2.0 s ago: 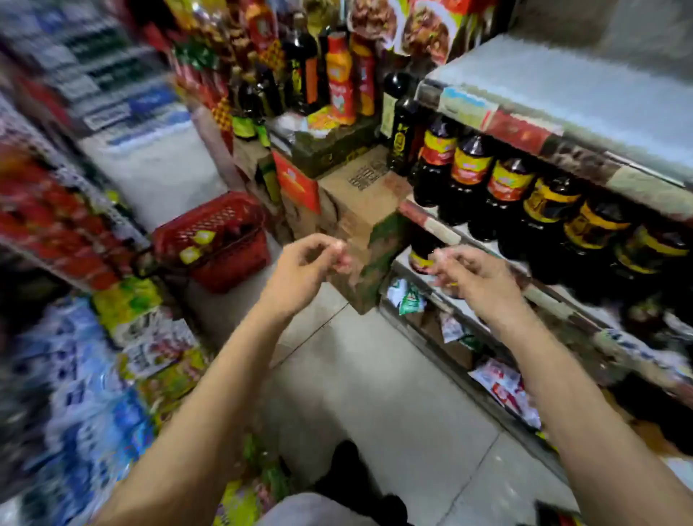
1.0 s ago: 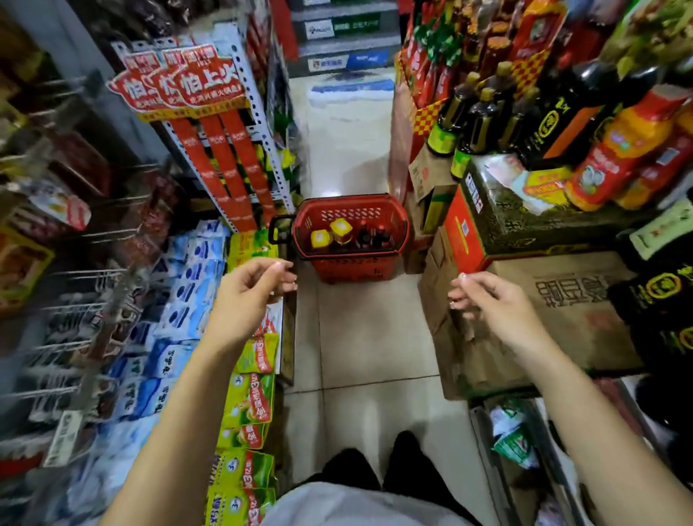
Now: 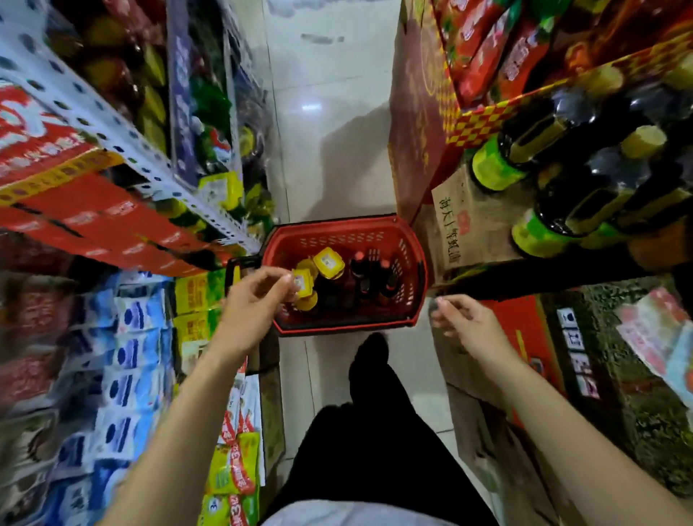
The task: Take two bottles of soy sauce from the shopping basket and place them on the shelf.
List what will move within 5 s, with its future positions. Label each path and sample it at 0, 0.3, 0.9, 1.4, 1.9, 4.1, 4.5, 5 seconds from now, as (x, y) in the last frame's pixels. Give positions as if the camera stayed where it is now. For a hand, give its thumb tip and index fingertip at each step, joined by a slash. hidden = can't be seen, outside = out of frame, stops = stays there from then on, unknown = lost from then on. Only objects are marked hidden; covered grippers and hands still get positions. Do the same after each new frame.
soy sauce bottle with yellow label and black cap: (363, 287) (363, 287) (365, 291) (363, 286) (368, 231) hidden hidden hidden
soy sauce bottle with yellow label and black cap: (390, 285) (390, 285) (391, 286) (390, 284) (424, 241) hidden hidden hidden
left hand: (291, 273)/(298, 276) (342, 272)/(342, 271) (371, 296)/(367, 281) (369, 294)/(370, 279) (376, 240)/(377, 220) unknown
right hand: (437, 297)/(431, 301) (405, 278)/(406, 278) (378, 283)/(388, 279) (381, 285)/(389, 277) (416, 244)/(426, 230) unknown

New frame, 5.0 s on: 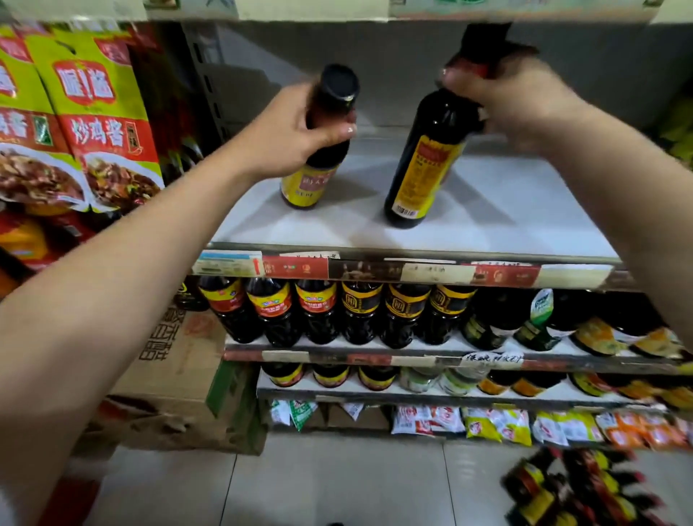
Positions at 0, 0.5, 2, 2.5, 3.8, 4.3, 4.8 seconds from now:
soy sauce bottle with yellow label and black cap: (318, 150) hidden (257, 115) (231, 91) (243, 80) (229, 91) (229, 91)
soy sauce bottle with yellow label and black cap: (435, 143) hidden (344, 120) (314, 90) (310, 80) (298, 95) (298, 95)

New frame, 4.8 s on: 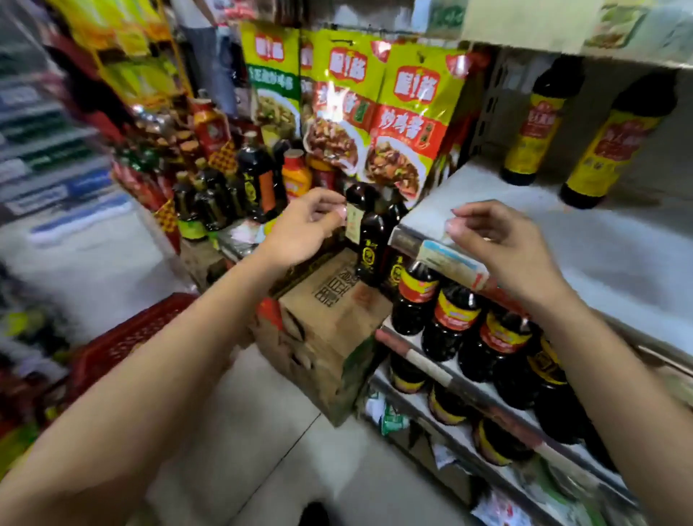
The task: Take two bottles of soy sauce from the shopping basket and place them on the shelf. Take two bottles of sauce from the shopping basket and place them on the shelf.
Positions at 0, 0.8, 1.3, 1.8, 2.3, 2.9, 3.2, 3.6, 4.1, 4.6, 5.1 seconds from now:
dark sauce bottle with orange cap and maroon label: hidden (171, 347) (171, 347) (171, 347) (170, 347) (168, 341) (152, 322) (102, 273) (64, 210) (112, 196) (229, 275)
dark sauce bottle with orange cap and maroon label: hidden (190, 339) (190, 339) (190, 339) (190, 337) (189, 332) (177, 311) (145, 259) (119, 205) (153, 223) (250, 354)
left hand: (343, 209)/(345, 201) outside (42, 315)/(45, 315) (114, 320)/(115, 323) (174, 342)/(166, 343) (171, 336)/(166, 333) (154, 318)/(149, 314) (99, 266)/(97, 264) (64, 194)/(69, 192) (103, 174)/(128, 180) (240, 250)/(245, 256)
right hand: (443, 228)/(448, 216) (127, 338)/(128, 335) (149, 290)/(154, 289) (162, 312)/(172, 308) (184, 339)/(194, 332) (180, 333)/(186, 328) (170, 313)/(173, 306) (135, 259)/(140, 251) (112, 196)/(115, 188) (160, 203)/(155, 196) (272, 323)/(264, 336)

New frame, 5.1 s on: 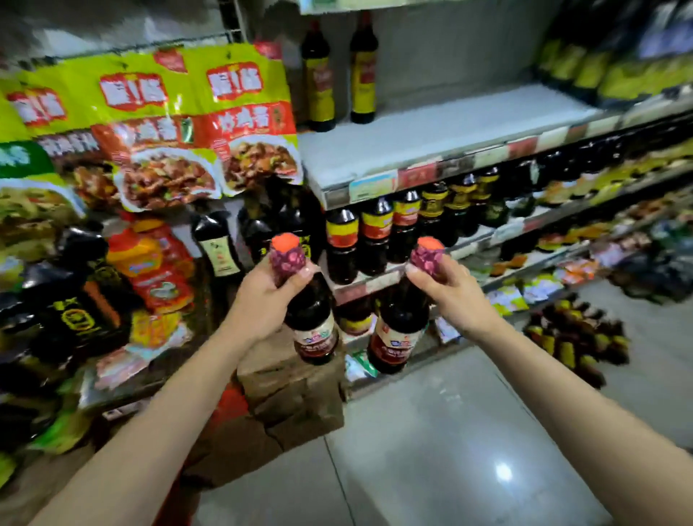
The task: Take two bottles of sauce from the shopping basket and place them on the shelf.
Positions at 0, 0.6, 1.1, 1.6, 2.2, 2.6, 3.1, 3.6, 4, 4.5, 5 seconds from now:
dark sauce bottle with orange cap and maroon label: (306, 305) (507, 165) (570, 62) (548, 47) (505, 63) (472, 80) (437, 75) (420, 76) (418, 69) stops
dark sauce bottle with orange cap and maroon label: (405, 310) (563, 200) (631, 75) (577, 49) (540, 63) (507, 79) (461, 79) (440, 79) (438, 71) stops
left hand: (308, 267)/(316, 267) (520, 137)/(522, 139) (560, 28)/(562, 29) (521, 35)/(521, 27) (473, 61)/(469, 52) (464, 135)/(439, 114) (427, 114)/(409, 100) (408, 110)/(386, 98) stops
right hand: (404, 267)/(412, 278) (576, 167)/(571, 176) (676, 19)/(652, 35) (576, 16)/(583, 20) (526, 41)/(522, 38) (494, 118)/(497, 92) (448, 110)/(455, 95) (428, 101)/(433, 88) (428, 98)/(433, 91) (426, 98)/(433, 91) (430, 93)/(435, 88)

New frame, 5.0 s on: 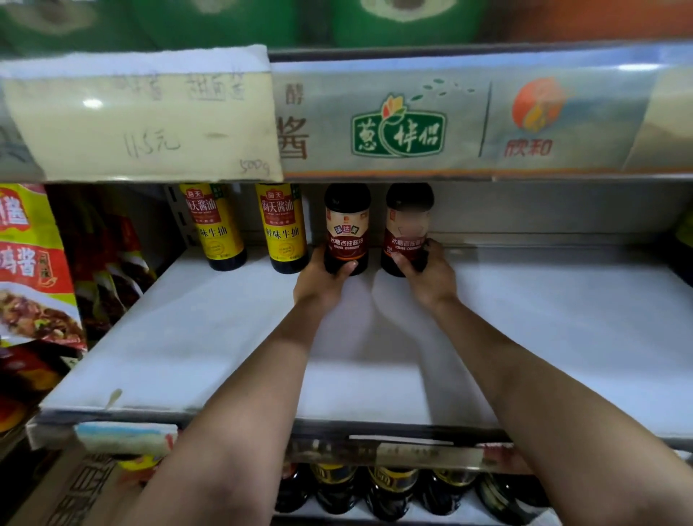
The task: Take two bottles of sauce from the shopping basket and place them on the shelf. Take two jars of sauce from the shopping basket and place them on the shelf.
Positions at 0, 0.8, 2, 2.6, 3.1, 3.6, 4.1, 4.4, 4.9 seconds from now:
dark sauce bottle with orange cap and maroon label: (346, 226) (348, 212) stops
dark sauce bottle with orange cap and maroon label: (407, 227) (410, 210) stops
left hand: (352, 261)/(329, 243) outside unknown
right hand: (395, 252)/(421, 239) outside outside outside outside outside outside outside outside

